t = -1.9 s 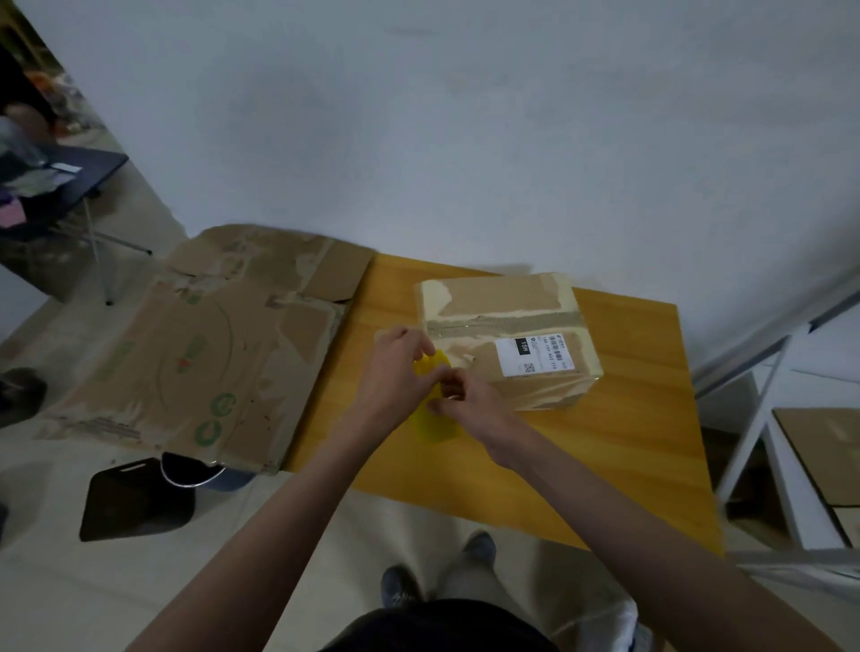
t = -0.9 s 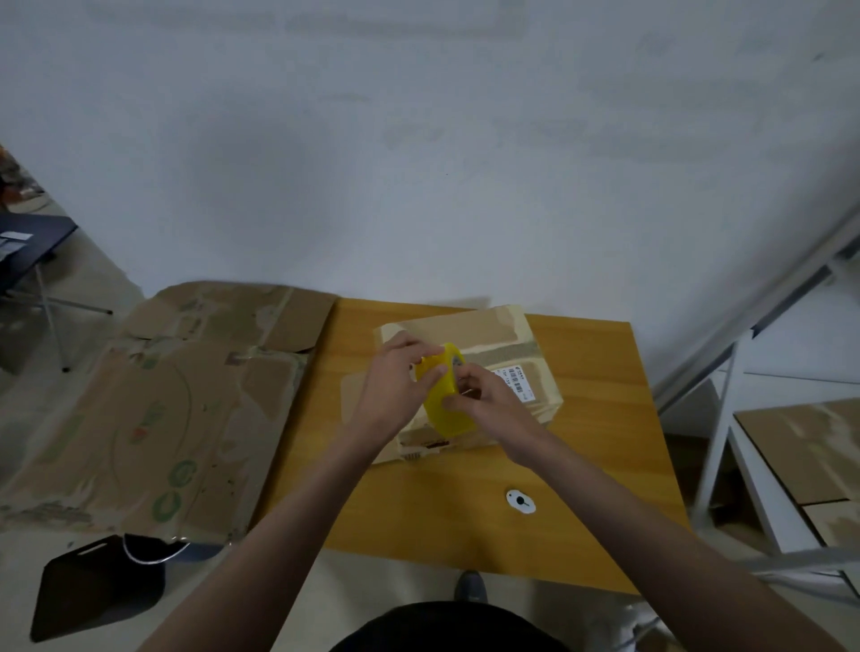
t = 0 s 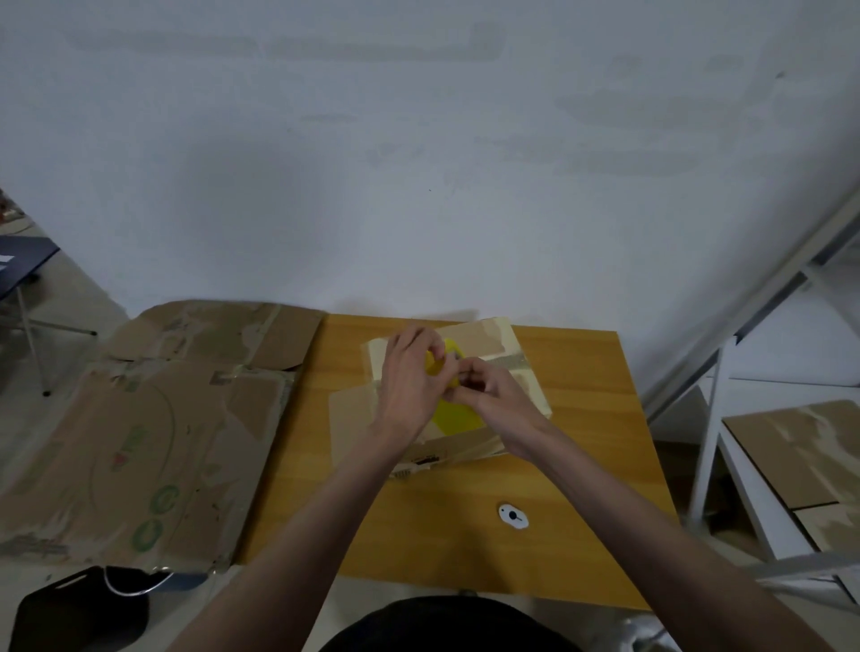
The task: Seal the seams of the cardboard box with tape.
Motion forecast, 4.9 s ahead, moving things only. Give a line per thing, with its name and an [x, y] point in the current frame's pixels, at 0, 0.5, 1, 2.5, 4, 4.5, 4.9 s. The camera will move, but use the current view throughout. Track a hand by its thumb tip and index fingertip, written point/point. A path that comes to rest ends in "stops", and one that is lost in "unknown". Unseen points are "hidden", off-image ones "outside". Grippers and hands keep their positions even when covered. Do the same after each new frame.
yellow tape roll: [454, 393] [468, 404] [490, 411] [558, 465] [576, 510] stops
left hand: [448, 357]/[436, 364] [453, 363]/[457, 359] [457, 369]/[460, 375] [533, 432]/[519, 402] [395, 449]/[373, 430] [410, 456]/[378, 418] [401, 405]/[373, 389]
right hand: [437, 392]/[440, 379] [461, 400]/[452, 381] [486, 392]/[473, 387] [557, 455]/[565, 417] [406, 424]/[393, 421] [404, 419]/[390, 417] [415, 398]/[395, 394]

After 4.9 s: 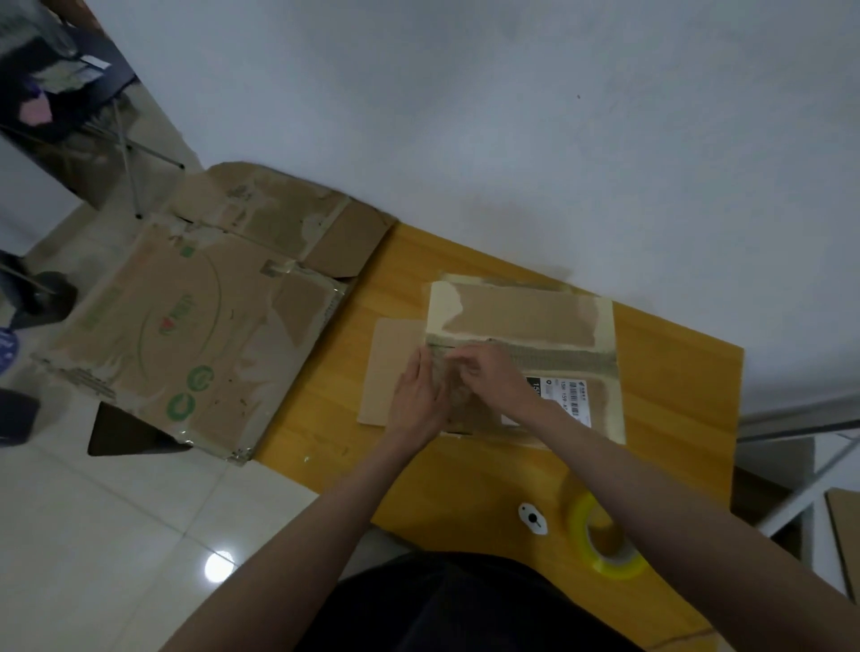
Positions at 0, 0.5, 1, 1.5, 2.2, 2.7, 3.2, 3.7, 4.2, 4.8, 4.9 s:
left hand: [449, 376]/[423, 344] [437, 325]/[424, 299] [435, 287]/[435, 280] [440, 282]/[448, 277] [428, 374]/[429, 335] [419, 427]/[418, 404] [413, 404]/[431, 377] [421, 422]/[413, 393] [460, 400]/[448, 307] [461, 320]/[450, 281] [510, 342]/[506, 300]
right hand: [468, 372]/[446, 359] [462, 344]/[447, 311] [452, 331]/[451, 292] [446, 327]/[453, 283] [441, 365]/[439, 328] [436, 419]/[427, 378] [440, 410]/[429, 379] [447, 414]/[429, 388] [546, 384]/[578, 333] [590, 342]/[605, 317] [576, 343]/[601, 321]

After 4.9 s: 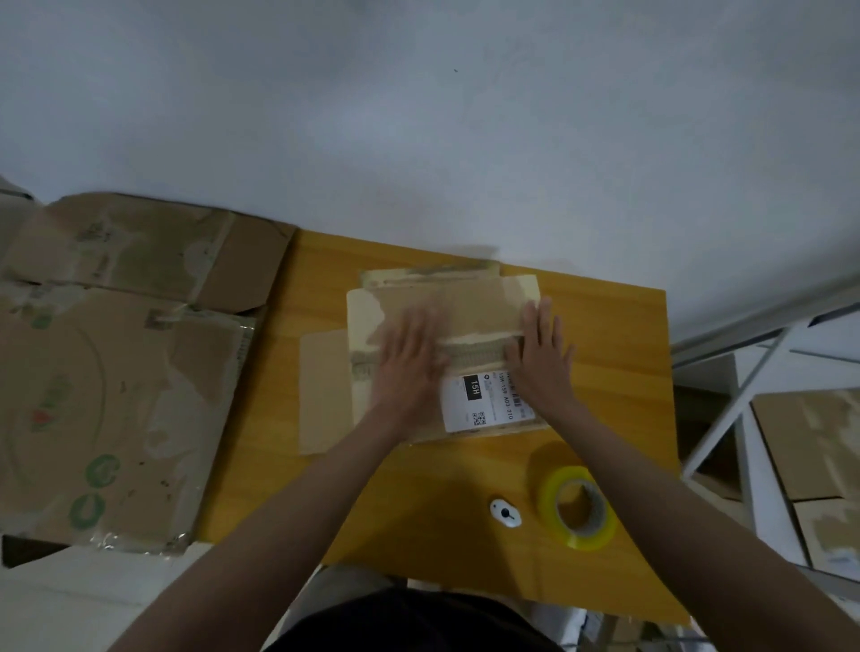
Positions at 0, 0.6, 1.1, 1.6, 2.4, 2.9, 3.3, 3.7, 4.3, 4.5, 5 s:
small cardboard box with shipping label: [450, 358] [450, 357] [456, 386] [453, 353] [447, 328] [443, 362] [445, 382] [444, 382] [456, 374] [454, 367] [456, 343]
left hand: [444, 353]/[429, 309] [397, 364]/[351, 318] [403, 319]/[345, 311] [371, 388]/[340, 392] [381, 293]/[343, 276] [308, 365]/[315, 348] [349, 440]/[316, 378] [341, 419]/[297, 349] [378, 381]/[372, 358] [377, 355]/[382, 321] [391, 252]/[401, 208]
right hand: [511, 335]/[531, 305] [504, 338]/[535, 302] [539, 306]/[557, 303] [546, 375]/[554, 350] [539, 294]/[545, 283] [549, 421]/[532, 407] [524, 446]/[515, 434] [509, 426]/[456, 368] [584, 352]/[575, 351] [608, 378]/[597, 354] [599, 372]/[606, 307]

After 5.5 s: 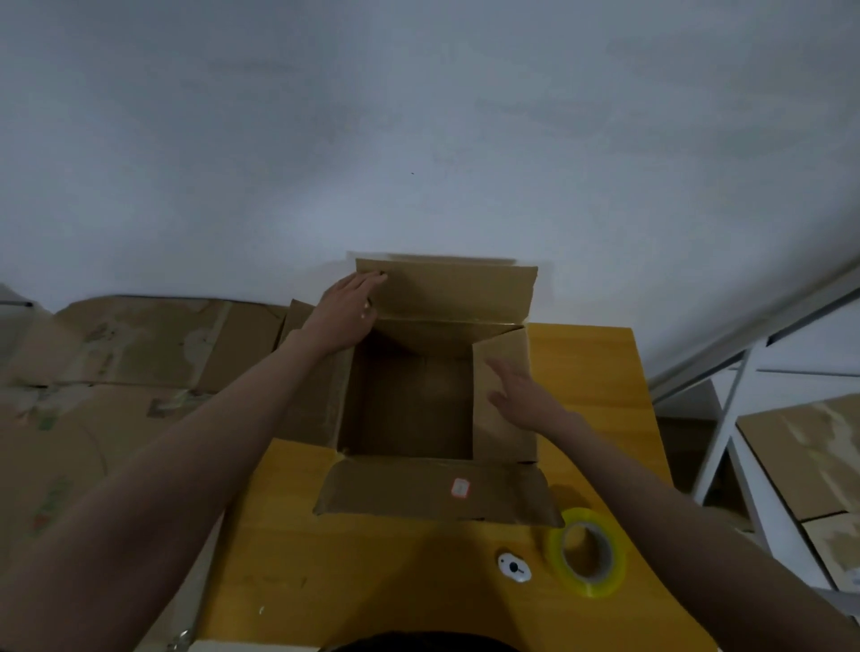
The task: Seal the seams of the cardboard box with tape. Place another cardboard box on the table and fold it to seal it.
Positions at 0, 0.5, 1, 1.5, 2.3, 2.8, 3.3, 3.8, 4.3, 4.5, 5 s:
small cardboard box with shipping label: [435, 394] [441, 395] [443, 394] [439, 408] [437, 384] [436, 385] [511, 376] [551, 357] [572, 344] stops
left hand: [373, 307]/[383, 273] [315, 344]/[282, 316] [403, 367]/[387, 372] [362, 385]/[353, 389] [443, 417]/[441, 372] [408, 403]/[359, 347] [480, 385]/[439, 329] [443, 353]/[425, 303] [192, 460]/[154, 415] [124, 477]/[93, 434] [64, 480]/[56, 435]
right hand: [489, 391]/[485, 354] [467, 318]/[457, 280] [479, 316]/[471, 277] [494, 374]/[511, 396] [542, 368]/[508, 383] [519, 420]/[528, 370] [594, 397]/[604, 353] [534, 341]/[548, 294] [324, 402]/[315, 351] [255, 423]/[244, 371] [194, 439]/[204, 404]

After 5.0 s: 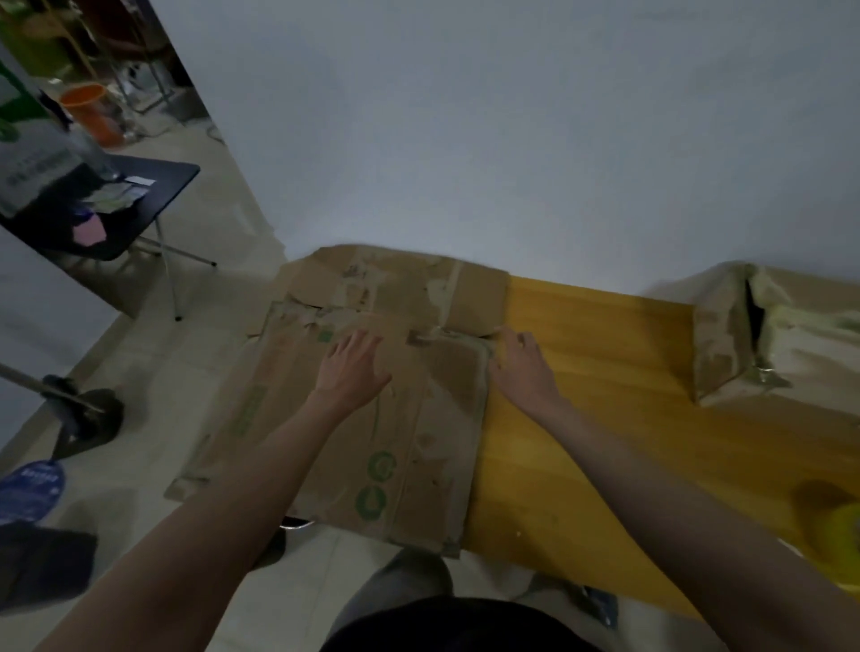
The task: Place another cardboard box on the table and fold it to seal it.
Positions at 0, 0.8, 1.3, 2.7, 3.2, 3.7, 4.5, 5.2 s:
large cardboard box with green print: [343, 417] [351, 420] [337, 414] [615, 309] [671, 361] [661, 359] [644, 354] [647, 358]
left hand: [389, 373]/[378, 335] [366, 387]/[362, 360] [462, 403]/[444, 372] [550, 107]/[522, 76] [586, 194]/[583, 181] [581, 186]/[575, 134] [683, 234]/[680, 190] [666, 251]/[669, 211]
right hand: [493, 358]/[499, 330] [473, 383]/[492, 357] [467, 362]/[465, 353] outside outside outside outside [814, 378]/[809, 375]

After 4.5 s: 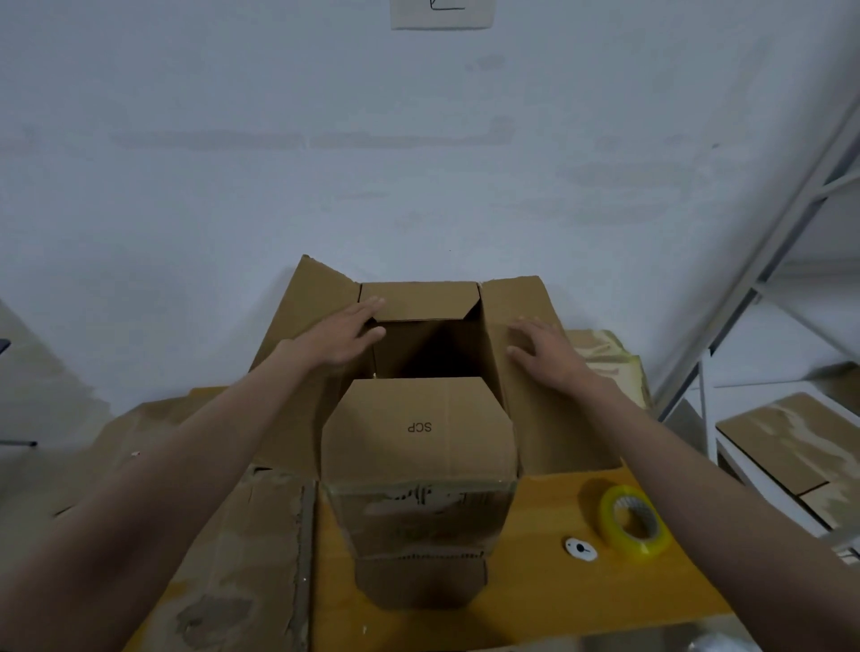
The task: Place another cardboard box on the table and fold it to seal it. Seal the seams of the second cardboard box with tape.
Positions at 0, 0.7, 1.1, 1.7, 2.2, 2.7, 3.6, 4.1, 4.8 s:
left hand: [383, 328]/[382, 299] [389, 339]/[393, 311] [395, 422]/[407, 336] [394, 440]/[396, 356] [412, 350]/[401, 349] [415, 391]/[379, 347] [426, 385]/[398, 355] [458, 355]/[450, 316] [595, 484]/[586, 449]
right hand: [509, 348]/[511, 326] [453, 404]/[467, 402] [479, 410]/[474, 370] [439, 391]/[441, 359] [447, 389]/[455, 358] [454, 375]/[471, 343] [456, 374]/[470, 353] [504, 362]/[506, 333] [643, 504]/[635, 474]

